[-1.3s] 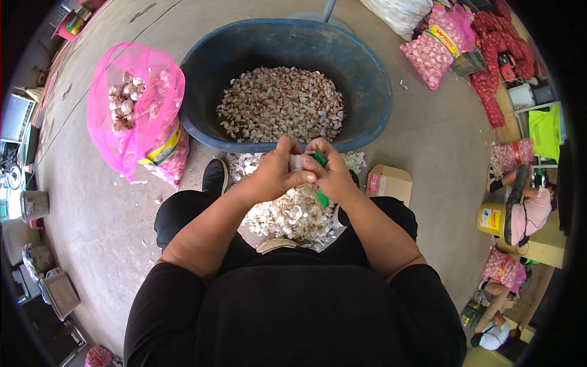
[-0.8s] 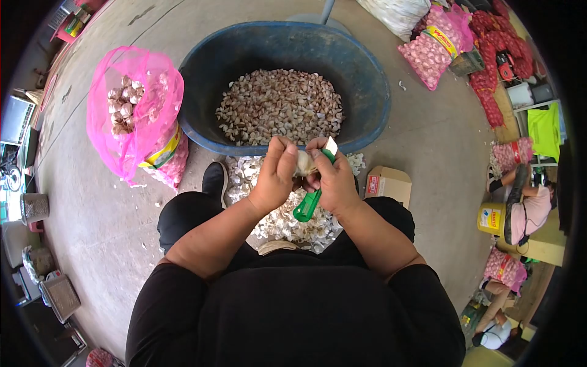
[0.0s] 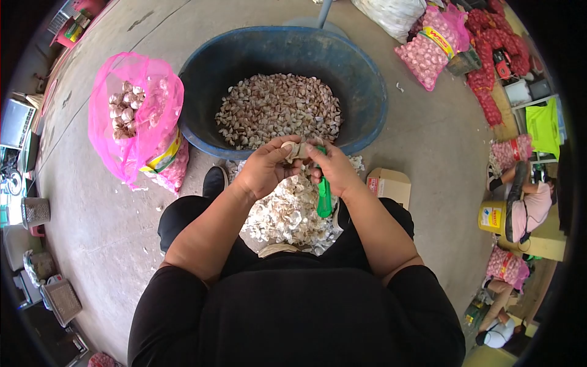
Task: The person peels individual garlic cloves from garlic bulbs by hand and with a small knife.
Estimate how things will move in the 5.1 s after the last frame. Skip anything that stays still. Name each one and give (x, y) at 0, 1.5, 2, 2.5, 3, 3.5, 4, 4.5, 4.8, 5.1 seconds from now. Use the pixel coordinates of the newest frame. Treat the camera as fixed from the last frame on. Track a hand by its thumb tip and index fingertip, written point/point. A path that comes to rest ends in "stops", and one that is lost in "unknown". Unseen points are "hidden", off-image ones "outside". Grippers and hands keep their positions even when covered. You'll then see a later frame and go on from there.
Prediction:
green utility knife: (324, 183) (308, 164) (308, 171) (330, 179) (320, 171) (321, 177) (323, 174) (322, 179) stops
garlic bulb: (294, 152) (294, 159) (293, 162) (289, 147) (298, 164) (294, 161) (307, 152) (314, 153) (310, 153) (301, 154)
garlic clove: hidden hidden hidden hidden hidden hidden (287, 159) (291, 160) (271, 121) hidden
left hand: (287, 145)/(299, 139) (287, 142)/(292, 149) (287, 150)/(294, 157) (297, 153)/(296, 141) (295, 177)/(301, 155) (297, 170)/(296, 159) (295, 169)/(293, 158) (295, 169)/(296, 157) (288, 147)/(281, 124) (299, 154)/(299, 139)
right hand: (309, 147)/(307, 146) (289, 165)/(300, 164) (295, 169)/(304, 171) (311, 153)/(312, 155) (296, 169)/(309, 158) (305, 162)/(313, 157) (307, 153)/(311, 144) (307, 163)/(308, 148) (306, 163)/(305, 150) (299, 162)/(296, 146)

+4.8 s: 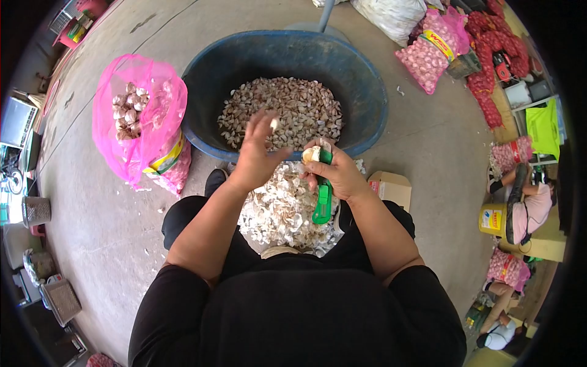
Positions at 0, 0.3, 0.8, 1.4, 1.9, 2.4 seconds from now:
left hand: (290, 149)/(283, 127) (301, 156)/(302, 141) (300, 149)/(306, 146) (301, 153)/(297, 158) (301, 153)/(292, 156) (304, 154)/(297, 162)
right hand: (309, 165)/(308, 152) (302, 164)/(298, 148) (308, 158)/(304, 158) (304, 162)/(312, 166) (303, 162)/(313, 161) (305, 165)/(317, 162)

